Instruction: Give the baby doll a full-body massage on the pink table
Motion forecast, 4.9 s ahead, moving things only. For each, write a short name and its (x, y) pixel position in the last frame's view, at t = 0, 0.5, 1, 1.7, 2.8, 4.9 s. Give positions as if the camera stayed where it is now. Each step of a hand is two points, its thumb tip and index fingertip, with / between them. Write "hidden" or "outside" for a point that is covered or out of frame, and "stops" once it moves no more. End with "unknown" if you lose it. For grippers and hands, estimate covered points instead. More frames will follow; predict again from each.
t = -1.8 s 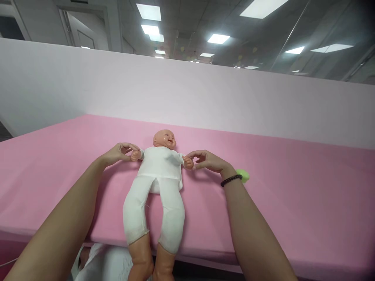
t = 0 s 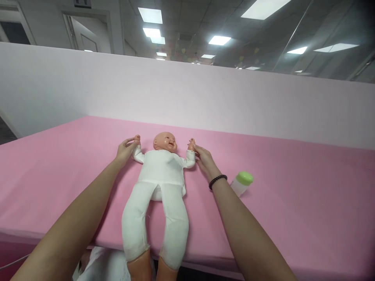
left hand: (140, 141)/(137, 140) (132, 169)/(138, 164) (134, 171)/(141, 166) (137, 142)/(133, 142) (130, 147)/(132, 141) unknown
right hand: (192, 145)/(190, 146) (197, 182)/(186, 173) (193, 182)/(185, 180) (191, 145)/(195, 148) (194, 151)/(191, 144) unknown

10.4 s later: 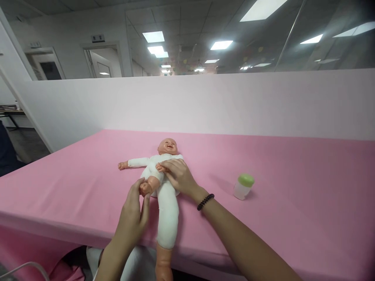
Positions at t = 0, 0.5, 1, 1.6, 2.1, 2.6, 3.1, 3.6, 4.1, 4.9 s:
left hand: (147, 194)/(145, 180) (108, 241)/(99, 227) unknown
right hand: (166, 171)/(159, 165) (205, 151)/(205, 148) (203, 152)/(206, 148) (168, 167)/(165, 159) (202, 149)/(204, 146) (201, 150)/(206, 147) (168, 167)/(166, 161) (201, 152)/(204, 150) (202, 152)/(203, 149) (177, 159)/(177, 152)

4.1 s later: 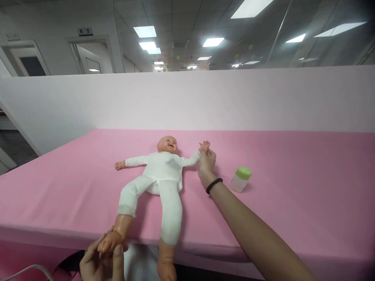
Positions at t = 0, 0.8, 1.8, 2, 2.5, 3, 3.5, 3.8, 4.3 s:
right hand: (201, 148)/(201, 145) (176, 156)/(176, 148) (179, 151)/(182, 143) (166, 168)/(160, 164) (204, 146)/(204, 143) (190, 145)/(195, 140) (171, 164)/(166, 158) (202, 145)/(202, 141) (201, 144)/(201, 140)

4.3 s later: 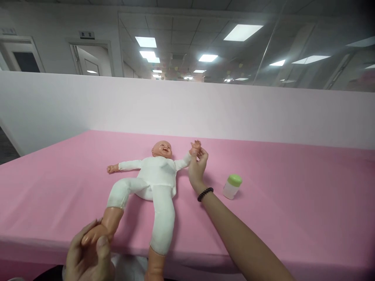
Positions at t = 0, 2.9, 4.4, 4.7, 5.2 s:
left hand: (108, 229)/(94, 224) (119, 158)/(108, 155) (121, 158)/(120, 160) (141, 170)/(145, 162) (122, 157)/(121, 157)
right hand: (196, 150)/(196, 147) (184, 253)/(195, 235) unknown

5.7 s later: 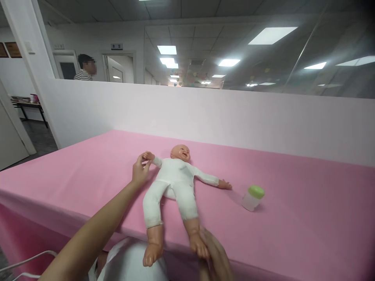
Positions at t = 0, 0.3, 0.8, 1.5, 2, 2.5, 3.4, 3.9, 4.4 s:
left hand: (150, 160)/(148, 155) (160, 170)/(164, 163) (146, 157)/(142, 156) (159, 167)/(161, 161) (147, 158)/(143, 156) (144, 158)/(140, 159) (146, 157)/(142, 154) (145, 157)/(141, 156) (158, 167)/(160, 162)
right hand: (204, 248)/(197, 232) (179, 203)/(169, 186) (195, 253)/(190, 239) (182, 203)/(175, 188) (194, 229)/(190, 213) unknown

